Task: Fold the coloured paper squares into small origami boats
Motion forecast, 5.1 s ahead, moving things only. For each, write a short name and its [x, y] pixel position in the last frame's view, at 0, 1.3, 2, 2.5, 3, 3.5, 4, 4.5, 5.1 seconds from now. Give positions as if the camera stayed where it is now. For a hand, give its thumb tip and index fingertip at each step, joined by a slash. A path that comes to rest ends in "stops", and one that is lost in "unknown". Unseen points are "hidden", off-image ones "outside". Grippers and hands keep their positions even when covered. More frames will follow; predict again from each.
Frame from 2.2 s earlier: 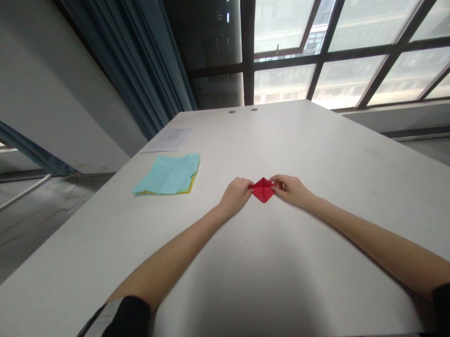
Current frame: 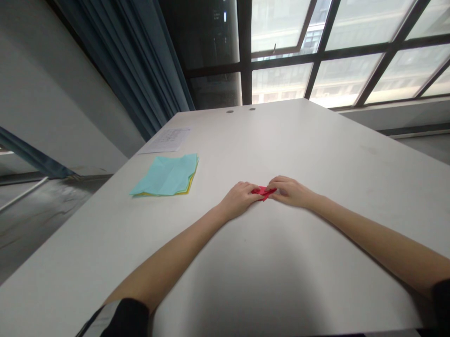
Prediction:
red origami paper boat: [263, 192] [261, 193] [261, 193] [261, 191] [261, 183] [262, 188] [262, 182] [258, 181] [261, 188]
left hand: [258, 199]/[264, 198] [261, 201]/[259, 199] [260, 199]/[252, 195] [260, 200]/[255, 194] [261, 186]/[257, 186] [257, 187]/[257, 180] [260, 183]/[259, 180] [260, 192]/[256, 183] [262, 188]/[259, 180]
right hand: [271, 196]/[265, 193] [269, 197]/[266, 197] [269, 191]/[265, 191] [270, 190]/[265, 188] [265, 193]/[263, 188] [268, 189]/[263, 180] [271, 181]/[265, 177] [265, 186]/[268, 181] [265, 185]/[264, 182]

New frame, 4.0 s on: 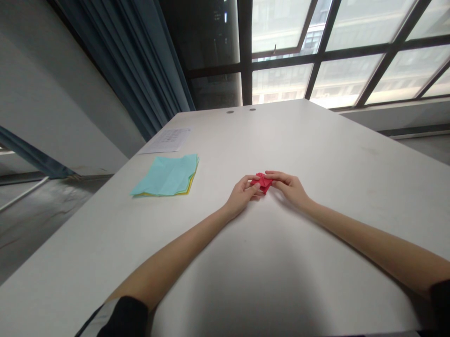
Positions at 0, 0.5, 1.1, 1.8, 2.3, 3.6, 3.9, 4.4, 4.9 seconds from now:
red origami paper boat: [262, 183] [258, 181] [261, 188] [256, 193] [261, 181] [261, 185] [257, 186] [259, 194] [267, 186]
left hand: [261, 184]/[259, 181] [260, 192]/[257, 183] [262, 189]/[260, 181] [258, 185]/[259, 189] [253, 184]/[253, 180] [260, 187]/[251, 178] [259, 186]/[250, 178] [263, 191]/[253, 182] [267, 195]/[265, 191]
right hand: [271, 182]/[265, 178] [265, 187]/[268, 182] [265, 186]/[264, 182] [264, 187]/[264, 190] [271, 177]/[270, 180] [266, 184]/[266, 187] [263, 187]/[263, 189] [265, 184]/[263, 182] [265, 184]/[265, 183]

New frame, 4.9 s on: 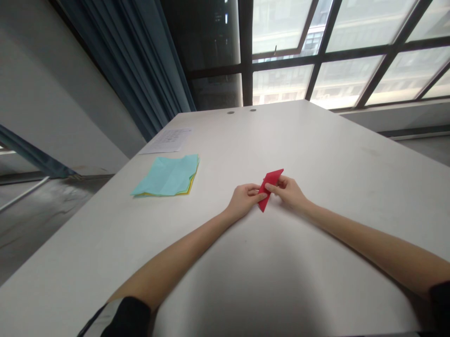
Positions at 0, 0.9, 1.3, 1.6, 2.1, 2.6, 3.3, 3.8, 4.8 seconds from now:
red origami paper boat: [268, 187] [268, 196] [267, 193] [261, 183] [260, 181] [263, 190] [264, 195] [265, 196] [292, 163]
left hand: [268, 196]/[266, 192] [270, 197]/[267, 198] [268, 192]/[262, 196] [260, 183]/[257, 189] [253, 179]/[248, 174] [253, 193]/[258, 192] [263, 198]/[264, 191] [268, 201]/[264, 193] [270, 205]/[258, 183]
right hand: [266, 185]/[266, 184] [269, 182]/[270, 187] [270, 182]/[269, 185] [263, 192]/[263, 189] [268, 186]/[268, 185] [269, 192]/[266, 190] [270, 199]/[267, 195] [268, 198]/[266, 197] [293, 163]/[291, 162]

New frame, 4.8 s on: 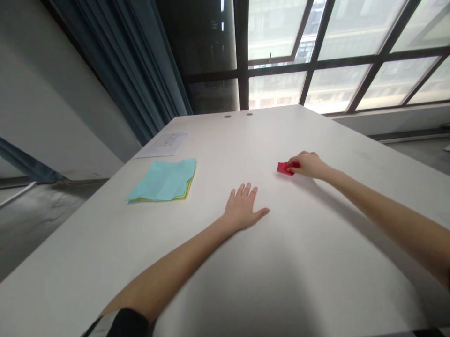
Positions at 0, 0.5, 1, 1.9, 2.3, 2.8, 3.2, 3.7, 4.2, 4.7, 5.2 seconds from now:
red origami paper boat: [288, 168] [307, 152] [307, 154] stops
light blue paper square: [166, 180] [166, 180] [166, 180] [166, 180] [166, 180] [163, 181] [174, 169] [227, 196] [252, 196] [260, 192] [261, 190]
left hand: [269, 210]/[256, 188] [270, 205]/[258, 185] [271, 206]/[259, 185] [260, 213]/[252, 192] [193, 179]/[184, 173] [183, 180]/[177, 184] [189, 162]/[186, 166] [258, 207]/[249, 211] [267, 209]/[269, 204] [240, 189]/[233, 177] [240, 188]/[235, 183]
right hand: [290, 168]/[287, 168] [306, 152]/[305, 150] unknown

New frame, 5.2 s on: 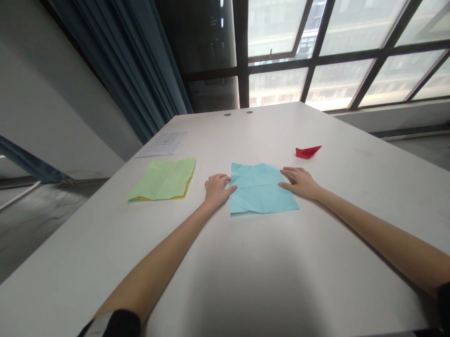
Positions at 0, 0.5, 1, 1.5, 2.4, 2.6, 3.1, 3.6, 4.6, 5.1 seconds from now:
light blue paper square: [259, 188] [261, 187] [264, 195] [262, 192] [261, 197] [259, 198] [257, 201] [263, 201] [265, 195] [262, 191]
left hand: [236, 186]/[232, 181] [231, 184]/[232, 179] [229, 187]/[237, 187] [244, 188]/[249, 184] unknown
right hand: [280, 184]/[280, 172] [282, 184]/[281, 171] [286, 182]/[281, 183] [280, 178]/[272, 177] [275, 212]/[265, 185] [272, 219]/[261, 200] [267, 212]/[266, 213] [282, 174]/[280, 177] [285, 187]/[281, 183] [285, 188]/[279, 182]

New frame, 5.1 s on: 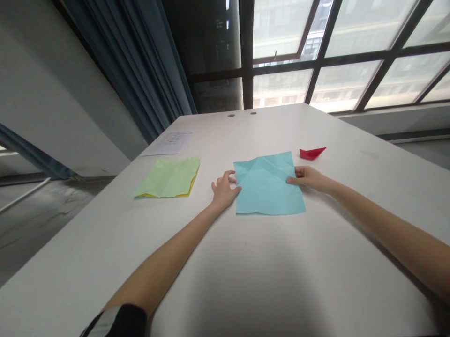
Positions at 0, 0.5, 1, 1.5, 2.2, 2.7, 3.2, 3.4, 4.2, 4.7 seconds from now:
light blue paper square: [267, 184] [268, 195] [260, 196] [259, 193] [260, 192] [259, 190] [269, 194] [268, 196] [264, 188] [264, 190]
left hand: [239, 187]/[236, 174] [237, 186]/[242, 185] [226, 183]/[237, 184] [257, 198]/[257, 184] [257, 199]/[254, 182] [241, 173]/[243, 169] [244, 185]/[236, 179] [242, 190]/[235, 180] [237, 189]/[234, 179] [230, 184]/[232, 183]
right hand: [288, 182]/[282, 178] [291, 182]/[287, 181] [293, 180]/[287, 182] [267, 201]/[260, 185] [268, 207]/[263, 197] [271, 190]/[270, 191] [287, 167]/[287, 171] [283, 179]/[284, 175] [286, 180]/[288, 181] [290, 182]/[289, 179]

